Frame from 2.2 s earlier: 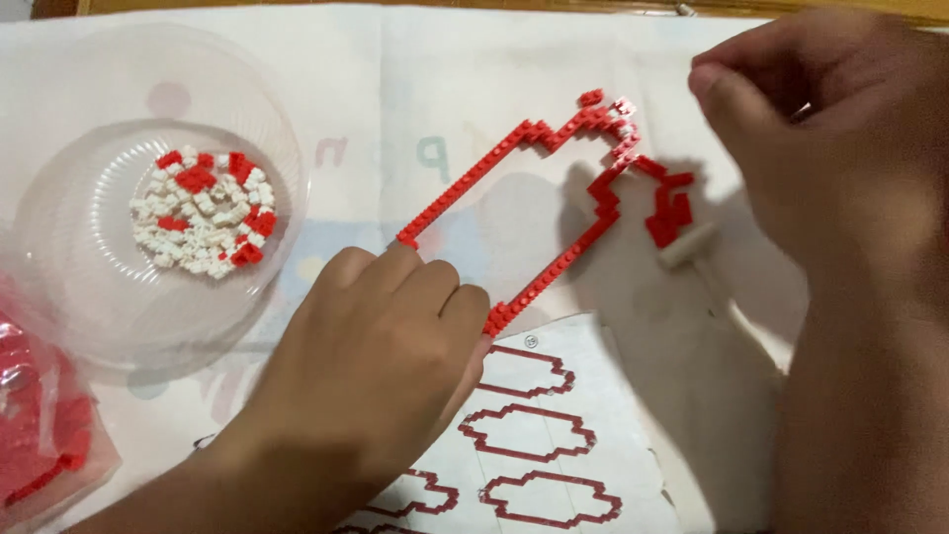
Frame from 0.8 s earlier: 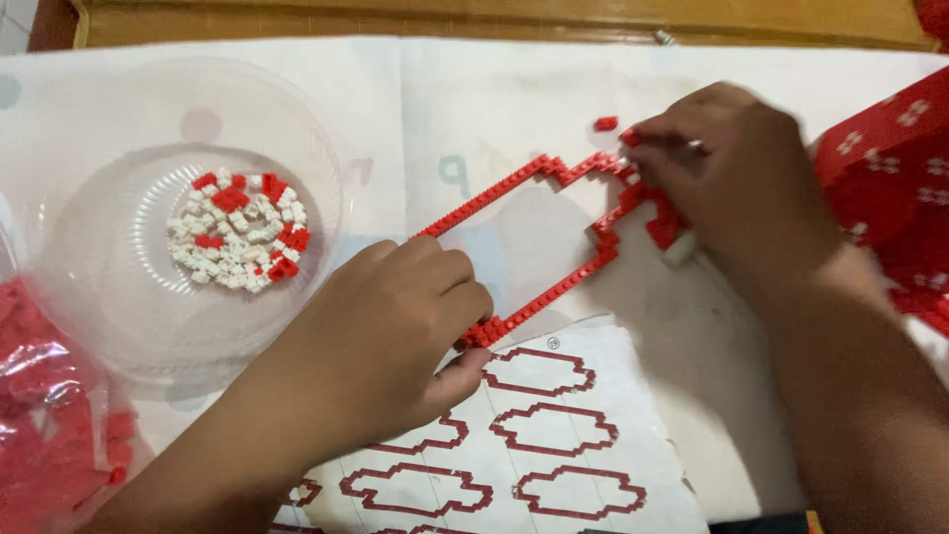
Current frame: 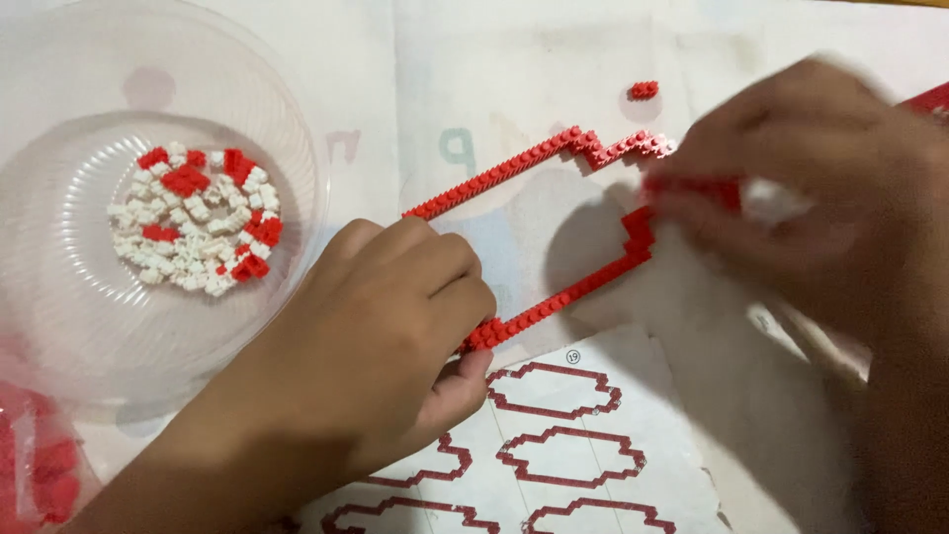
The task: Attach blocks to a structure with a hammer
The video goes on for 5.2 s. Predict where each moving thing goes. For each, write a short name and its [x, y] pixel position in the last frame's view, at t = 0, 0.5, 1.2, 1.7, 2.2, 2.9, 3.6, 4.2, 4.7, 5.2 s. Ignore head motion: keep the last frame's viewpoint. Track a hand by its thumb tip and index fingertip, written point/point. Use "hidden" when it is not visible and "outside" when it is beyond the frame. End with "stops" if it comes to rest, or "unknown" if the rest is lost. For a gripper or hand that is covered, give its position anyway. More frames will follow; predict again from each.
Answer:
small red block: [654, 182] [519, 324] [528, 268] [510, 336] [504, 335] stops
left hand: [474, 343]/[459, 348] [488, 362]/[472, 337] [487, 370]/[489, 335] [485, 368]/[484, 343] [487, 368]/[484, 341] [490, 366]/[477, 348] [490, 357]/[462, 356] [492, 355]/[486, 359] stops
right hand: [644, 184]/[653, 172] [521, 333]/[523, 320] [536, 268]/[528, 256] [518, 321]/[524, 324] [514, 329]/[520, 332] [524, 345]/[537, 350] [513, 345]/[536, 361] [513, 338]/[509, 347] stops

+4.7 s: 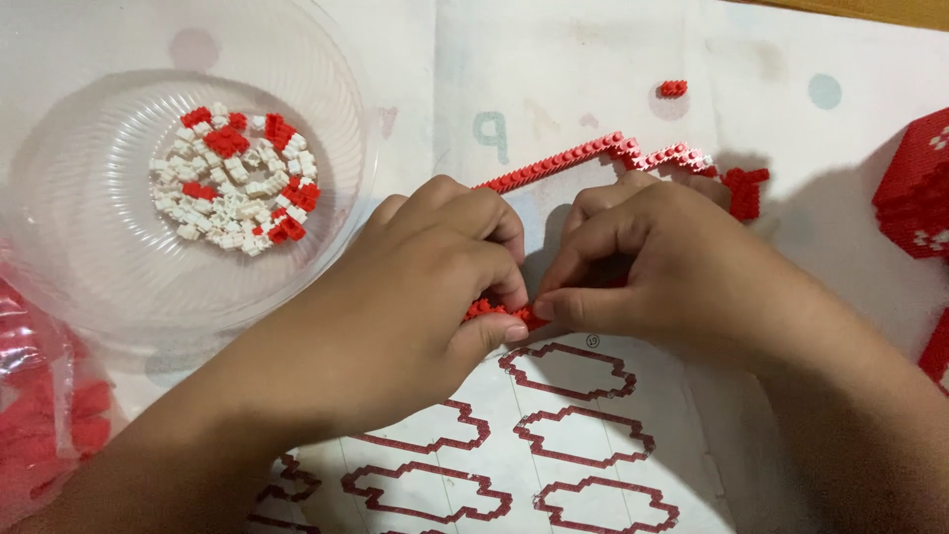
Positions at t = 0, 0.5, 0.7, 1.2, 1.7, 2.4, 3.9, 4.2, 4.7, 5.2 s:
red block outline structure: [556, 225] [560, 224] [559, 223] [569, 222] [577, 220] [584, 246] [560, 243] [570, 251] [561, 248] [551, 256]
small red block: [529, 314] [532, 313] [530, 313] [541, 301] [556, 303] hidden hidden hidden hidden hidden
small red block: hidden hidden hidden hidden hidden hidden hidden hidden [576, 263] [552, 332]
left hand: [524, 333]/[512, 333] [527, 331]/[515, 333] [525, 330]/[514, 332] [519, 305]/[516, 318] [542, 309]/[529, 315] [537, 343]/[520, 329] [517, 340]/[516, 326] [524, 348]/[522, 333] [527, 346]/[525, 350] [527, 354]/[523, 346]
right hand: [534, 313]/[541, 323] [542, 314]/[542, 325] [538, 313]/[546, 326] [655, 243]/[648, 216] [641, 283]/[663, 276] [650, 305]/[686, 312] [581, 325]/[580, 310] [584, 306]/[587, 308] [587, 269]/[572, 252] [566, 331]/[563, 316]

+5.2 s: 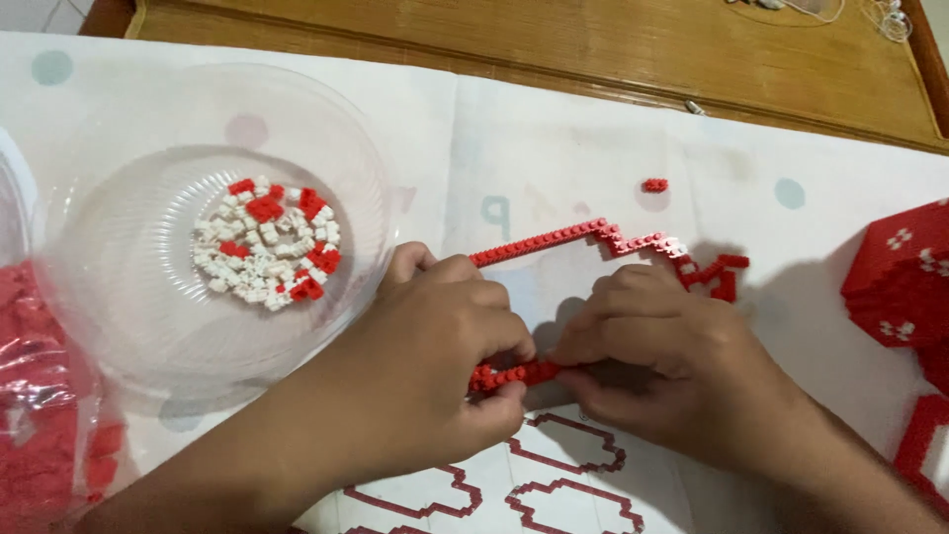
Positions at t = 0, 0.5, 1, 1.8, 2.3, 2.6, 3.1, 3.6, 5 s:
right hand: [556, 368]/[554, 353] [550, 365]/[553, 358] [553, 377]/[557, 366] [568, 370]/[559, 361] [562, 373]/[558, 359] [567, 378]/[562, 363] [567, 375]/[564, 366] [559, 377]/[558, 370] [555, 378]/[572, 385]

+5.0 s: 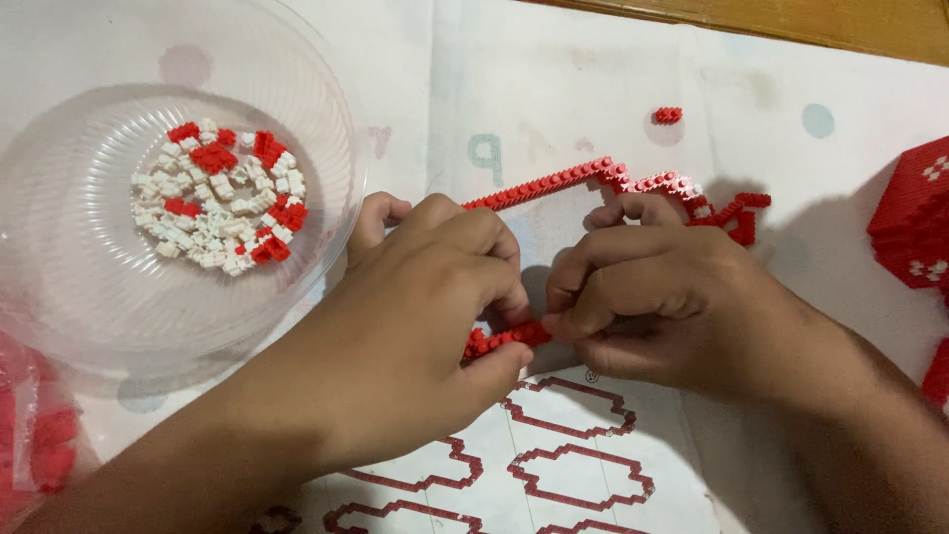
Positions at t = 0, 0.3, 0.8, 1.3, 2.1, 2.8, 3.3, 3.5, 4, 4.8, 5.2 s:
small red block: [537, 329] [540, 331] [533, 326] [536, 335] [544, 331] [570, 321] [568, 313] [566, 314] [566, 314] [551, 317] [546, 320]
left hand: [525, 347]/[507, 344] [528, 350]/[511, 352] [523, 352]/[504, 350] [530, 355]/[508, 352] [529, 356]/[510, 347] [548, 352]/[533, 328] [556, 317]/[533, 335] [556, 316]/[530, 337] [545, 291]/[550, 319] [536, 323]/[529, 335] [536, 337]/[530, 342]
right hand: [555, 343]/[575, 350] [557, 339]/[589, 351] [554, 336]/[566, 347] [549, 342]/[544, 346] [549, 342]/[571, 343] [594, 345]/[566, 301] [576, 307]/[561, 294] [572, 309]/[563, 304] [585, 310]/[550, 292] [562, 316]/[560, 312] [574, 320]/[566, 329]

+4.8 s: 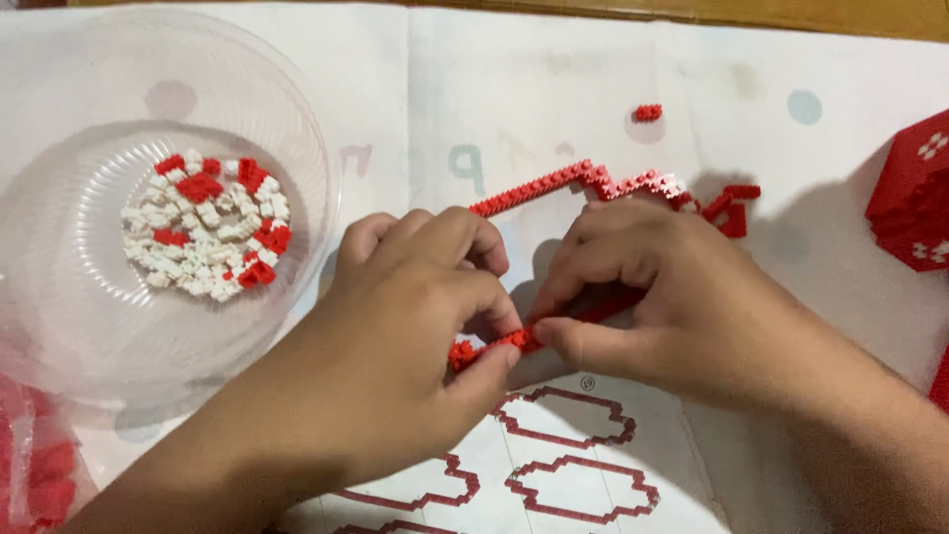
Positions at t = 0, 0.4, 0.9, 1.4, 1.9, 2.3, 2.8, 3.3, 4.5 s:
red block outline structure: [537, 261] [535, 261] [535, 262] [536, 272] [549, 276] [557, 283] [563, 269] [564, 274] [583, 289]
small red block: [525, 337] [521, 340] [521, 340] [542, 340] [565, 336] hidden hidden hidden hidden
long red block: hidden hidden hidden hidden hidden [758, 232] [756, 252] [745, 269] [686, 313]
left hand: [509, 344]/[505, 356] [510, 358]/[507, 363] [513, 357]/[509, 363] [518, 363]/[509, 369] [529, 403]/[569, 335] [512, 393]/[565, 337] [512, 389]/[564, 332] [522, 386]/[564, 335] [551, 417]/[559, 359]
right hand: [536, 335]/[534, 331] [550, 338]/[542, 348] [546, 336]/[543, 346] [557, 352]/[525, 329] [676, 281]/[653, 261] [786, 225]/[775, 223] [736, 282]/[753, 271] [730, 287]/[742, 247] [687, 334]/[691, 329]

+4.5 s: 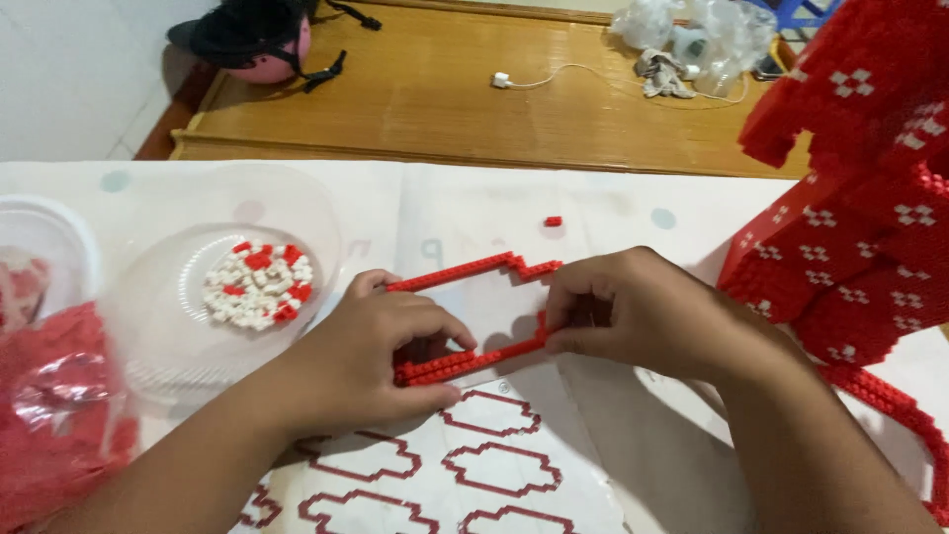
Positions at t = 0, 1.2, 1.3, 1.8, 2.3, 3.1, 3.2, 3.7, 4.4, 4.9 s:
red block outline structure: [477, 311] [467, 307] [469, 302] [470, 305] [471, 311] [462, 362] [490, 339] [475, 337] [455, 334] [477, 329]
long red block: [543, 325] [550, 398] [552, 396] [569, 412] stops
small red block: hidden hidden hidden hidden hidden hidden [243, 271] [271, 261] [296, 217] [510, 324]
left hand: [456, 401]/[464, 362] [458, 389]/[466, 358] [460, 388]/[468, 355] [459, 373]/[466, 356] [459, 373]/[461, 370] [457, 361]/[458, 360] [468, 373]/[460, 363] [449, 382]/[455, 383] [450, 391]/[449, 386] [465, 389]/[465, 382]
right hand: [553, 345]/[554, 340] [553, 421]/[561, 388] [555, 419]/[565, 388] [572, 358]/[581, 336] [595, 239]/[587, 211] [369, 313]/[398, 318] [325, 269]/[343, 278] [301, 246]/[297, 243] [348, 242]/[352, 231] [527, 333]/[521, 336]

